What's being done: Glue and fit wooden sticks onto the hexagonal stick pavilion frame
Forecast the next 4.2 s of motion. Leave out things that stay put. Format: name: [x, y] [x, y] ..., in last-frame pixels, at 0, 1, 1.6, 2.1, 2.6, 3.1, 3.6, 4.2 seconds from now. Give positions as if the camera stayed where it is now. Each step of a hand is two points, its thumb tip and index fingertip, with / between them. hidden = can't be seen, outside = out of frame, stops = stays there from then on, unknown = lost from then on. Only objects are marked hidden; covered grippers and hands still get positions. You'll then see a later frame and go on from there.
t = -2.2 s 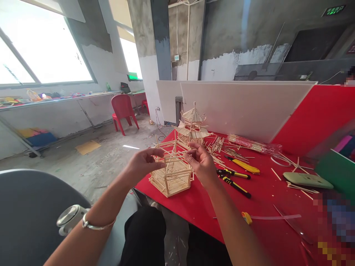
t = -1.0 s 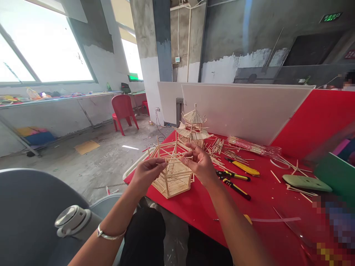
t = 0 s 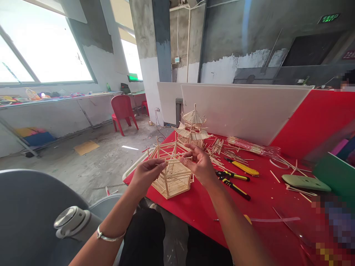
left hand: [169, 164]/[166, 163] [171, 166]/[166, 163] [173, 165]/[169, 159] [174, 161]/[171, 159] stops
right hand: [179, 159]/[184, 146] [179, 158]/[184, 147] [179, 159]/[183, 148] [181, 160]/[185, 147] [188, 159]/[191, 149] [188, 157]/[190, 149] stops

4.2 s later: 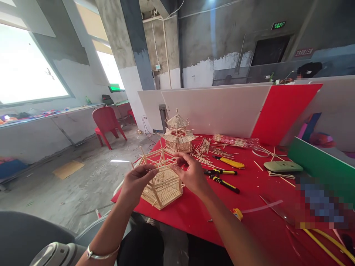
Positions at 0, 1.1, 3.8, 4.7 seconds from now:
left hand: [160, 170]/[156, 169] [159, 174]/[155, 169] [160, 186]/[157, 188] [157, 170]/[157, 172]
right hand: [171, 164]/[172, 156] [179, 171]/[174, 155] [199, 183]/[200, 174] [171, 165]/[173, 152]

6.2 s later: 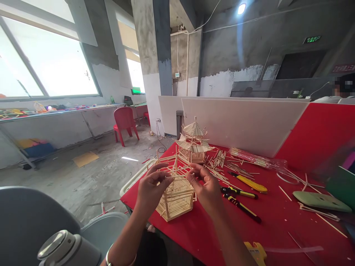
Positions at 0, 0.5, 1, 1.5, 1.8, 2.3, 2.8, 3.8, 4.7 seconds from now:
yellow hot glue gun: [255, 252] [255, 252] [255, 252] [255, 252] [255, 252] [249, 249] [243, 207] [223, 169] [216, 203]
thin wooden stick: [179, 176] [180, 174] [180, 173] [180, 173] [188, 175] [186, 173] [188, 173] [188, 175] [185, 173]
left hand: [173, 178]/[172, 179] [173, 176]/[171, 178] [173, 176]/[171, 176] [175, 175]/[175, 174] [180, 175]/[182, 176] [180, 174]/[181, 177] [185, 176]/[180, 176] [186, 181]/[185, 180] [182, 179]/[181, 181]
right hand: [188, 173]/[188, 165] [188, 173]/[189, 163] [188, 172]/[189, 163] [189, 172]/[188, 163] [198, 176]/[199, 163] outside/[263, 265] [250, 233]/[246, 220] [223, 181]/[235, 173] [225, 199]/[221, 191]

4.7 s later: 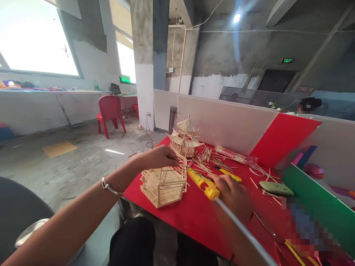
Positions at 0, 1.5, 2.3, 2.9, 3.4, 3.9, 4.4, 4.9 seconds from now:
yellow hot glue gun: [205, 185] [192, 190] [193, 191] [176, 190] [166, 191] [162, 193] [158, 194] [148, 196]
thin wooden stick: [181, 162] [175, 157] [176, 157] [167, 154] [164, 156] [163, 160] [160, 164] [158, 166]
left hand: [178, 167]/[176, 169] [173, 157]/[174, 157] [175, 157]/[175, 157] [166, 153]/[167, 151] [164, 158]/[164, 158] [163, 162]/[164, 163] [159, 163]/[160, 166] [158, 165]/[159, 167]
right hand: [213, 181]/[210, 176] [202, 186]/[202, 180] [205, 185]/[203, 181] [185, 183]/[184, 178] [183, 183]/[177, 177] [183, 183]/[174, 180] [181, 184]/[174, 185] [174, 182]/[168, 187]

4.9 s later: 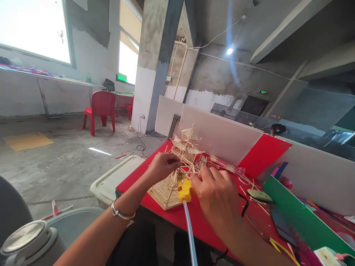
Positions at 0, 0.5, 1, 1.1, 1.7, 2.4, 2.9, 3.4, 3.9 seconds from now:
yellow hot glue gun: [185, 188] [196, 188] [227, 170] [232, 169] [242, 173] [249, 177] stops
thin wooden stick: [181, 166] [182, 161] [193, 157] [192, 155] [198, 161] [201, 164] stops
left hand: [182, 164]/[181, 167] [182, 160]/[181, 162] [194, 151]/[192, 151] [191, 149]/[188, 150] [189, 154]/[192, 156] [192, 164]/[194, 162] stops
right hand: [202, 178]/[197, 183] [208, 181]/[202, 178] [213, 177]/[220, 179] [218, 175]/[223, 177] [230, 179]/[230, 180] [237, 182]/[236, 184] [236, 184]/[237, 185] [239, 185]/[237, 187] [242, 188]/[240, 191]

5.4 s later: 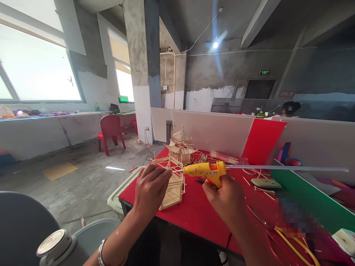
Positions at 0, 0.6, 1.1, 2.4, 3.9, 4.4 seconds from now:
yellow hot glue gun: [207, 171] [209, 171] [217, 200] [206, 209] stops
thin wooden stick: [176, 171] [177, 171] [178, 164] [180, 165] [171, 170] [168, 169]
left hand: [171, 177]/[176, 173] [172, 175]/[176, 174] [174, 167]/[176, 169] [175, 169]/[177, 170] [169, 172]/[166, 173] [168, 171]/[164, 172]
right hand: [210, 180]/[211, 179] [212, 182]/[211, 180] [217, 211]/[222, 207] [181, 170]/[182, 159] [175, 169]/[177, 156] [170, 170]/[170, 170]

